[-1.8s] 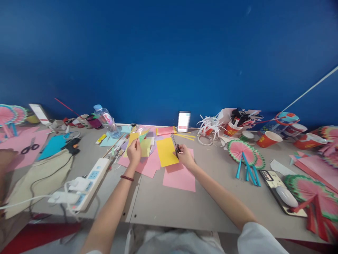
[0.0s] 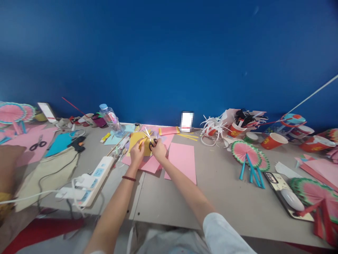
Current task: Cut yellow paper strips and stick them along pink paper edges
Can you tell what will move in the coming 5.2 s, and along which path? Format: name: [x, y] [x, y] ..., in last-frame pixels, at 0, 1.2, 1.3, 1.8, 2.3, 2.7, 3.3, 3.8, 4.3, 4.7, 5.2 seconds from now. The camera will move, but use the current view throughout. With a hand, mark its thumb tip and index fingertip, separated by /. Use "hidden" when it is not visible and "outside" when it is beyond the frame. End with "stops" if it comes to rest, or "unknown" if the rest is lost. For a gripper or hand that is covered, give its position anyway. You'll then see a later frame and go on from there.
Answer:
black-handled scissors: [151, 140] [206, 155] [208, 156] [209, 157] [208, 163] [212, 161] [208, 160] [211, 153] [204, 156] [203, 149] [201, 143]
pale yellow paper sheet: [146, 150] [187, 158] [189, 156] [191, 156] [190, 157] [194, 154] [189, 153] [192, 156] [188, 156] [188, 155] [188, 153]
pink paper sheet: [181, 162] [181, 162] [181, 162] [194, 177] [176, 182] stops
left hand: [143, 143]/[143, 139] [169, 159]/[171, 159] [174, 164]/[175, 166] [191, 187]/[191, 182] [196, 168]/[197, 173] [194, 175]/[195, 179] [188, 154]/[189, 154] [190, 158]/[190, 154] [186, 152]/[183, 152] [186, 153]/[184, 154] [181, 150]/[179, 156]
right hand: [152, 147]/[155, 142] [199, 160]/[203, 158] [200, 159]/[205, 157] [201, 159]/[208, 159] [200, 165]/[205, 165] [203, 162]/[207, 163] [200, 162]/[204, 162] [204, 157]/[207, 155] [197, 159]/[202, 157] [196, 153]/[202, 150] [194, 146]/[200, 144]

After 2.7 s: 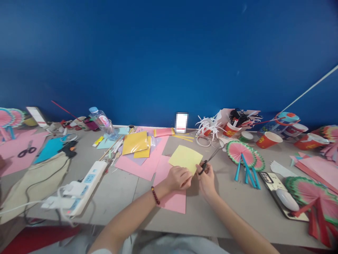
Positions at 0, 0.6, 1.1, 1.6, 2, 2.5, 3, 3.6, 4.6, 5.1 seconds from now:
black-handled scissors: [206, 163] [202, 162] [205, 155] [198, 158] [197, 150] [195, 145] [196, 145] [197, 146] [194, 157] [192, 164]
pale yellow paper sheet: [186, 158] [181, 156] [184, 160] [182, 159] [181, 158] [182, 156] [182, 156] [182, 155] [168, 145] [170, 146]
left hand: [188, 178]/[189, 182] [182, 157]/[183, 157] [184, 161]/[184, 157] [179, 155]/[177, 155] [179, 156]/[179, 156] [175, 153]/[173, 159] [176, 152]/[175, 148] [181, 157]/[179, 154] [168, 148]/[167, 147] [170, 149]/[166, 155]
right hand: [197, 165]/[202, 165] [194, 165]/[199, 164] [197, 160]/[201, 157] [191, 162]/[197, 159] [190, 155]/[196, 152] [188, 149]/[194, 145] stops

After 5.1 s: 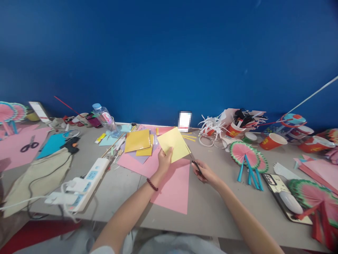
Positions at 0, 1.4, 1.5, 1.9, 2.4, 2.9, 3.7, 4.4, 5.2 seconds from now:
left hand: [174, 148]/[170, 154] [173, 148]/[170, 154] [173, 148]/[170, 154] [173, 148]/[171, 152] [173, 148]/[170, 154] [173, 148]/[169, 156] [175, 149]/[170, 156] [178, 152]/[176, 153] [178, 152]/[176, 154]

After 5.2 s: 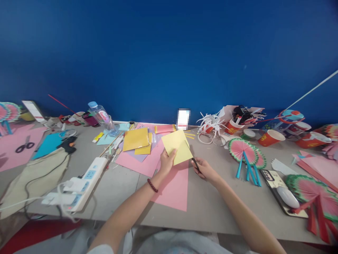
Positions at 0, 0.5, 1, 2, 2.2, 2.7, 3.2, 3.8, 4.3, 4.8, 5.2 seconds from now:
black-handled scissors: [194, 160] [195, 160] [196, 159] [197, 158] [197, 158] [197, 158] [198, 157] [199, 157] [199, 157] [199, 154] [190, 147]
pale yellow paper sheet: [177, 147] [178, 148] [181, 149] [182, 151] [182, 152] [182, 151] [184, 154] [187, 155] [187, 155] [159, 145] [160, 142]
left hand: [177, 150]/[175, 151] [178, 150]/[177, 152] [180, 152]/[179, 151] [183, 154]/[181, 154] [183, 154]/[181, 154] [183, 154]/[182, 154] [185, 155]/[183, 155] [186, 157]/[184, 157] [186, 157]/[184, 156] [166, 146]/[168, 150] [163, 145]/[169, 153]
right hand: [191, 161]/[194, 165] [191, 160]/[194, 165] [194, 158]/[195, 164] [194, 157]/[196, 164] [194, 157]/[196, 163] [193, 158]/[197, 163] [195, 156]/[194, 162] [196, 156]/[195, 161] [195, 156]/[197, 161] [195, 154]/[200, 158] [189, 153]/[194, 151]

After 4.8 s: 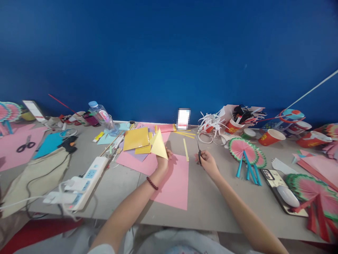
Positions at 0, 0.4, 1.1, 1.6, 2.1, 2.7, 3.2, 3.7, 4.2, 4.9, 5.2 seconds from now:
black-handled scissors: [200, 153] [191, 146] [183, 143] [184, 137] [197, 138] [198, 151] [192, 158] stops
pale yellow paper sheet: [160, 145] [161, 141] [163, 142] [172, 145] [181, 148] [180, 147] [171, 142] stops
pale yellow paper strip: [186, 149] [182, 144] [177, 146] [179, 134] [184, 132] stops
right hand: [195, 154]/[201, 157] [189, 152]/[194, 150] [183, 149]/[184, 144] [182, 141]/[185, 138] [191, 137]/[193, 138] [191, 154]/[198, 151] [189, 157]/[192, 164] [188, 159]/[191, 165] stops

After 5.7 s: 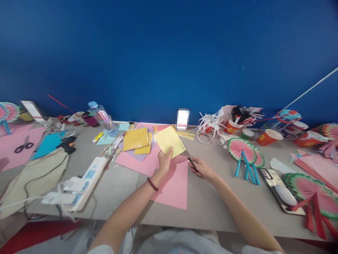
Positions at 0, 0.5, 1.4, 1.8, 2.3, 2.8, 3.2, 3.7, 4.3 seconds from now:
pale yellow paper sheet: [170, 142] [170, 142] [171, 142] [174, 144] [176, 146] [176, 146] [176, 146] [176, 146] [179, 147]
left hand: [174, 146]/[170, 154] [174, 146]/[170, 155] [175, 147]/[172, 153] [179, 149]/[175, 153] [180, 151]/[179, 149] [180, 151]/[179, 150] [180, 151]/[179, 150] [180, 151]/[179, 152] [183, 153]/[182, 151]

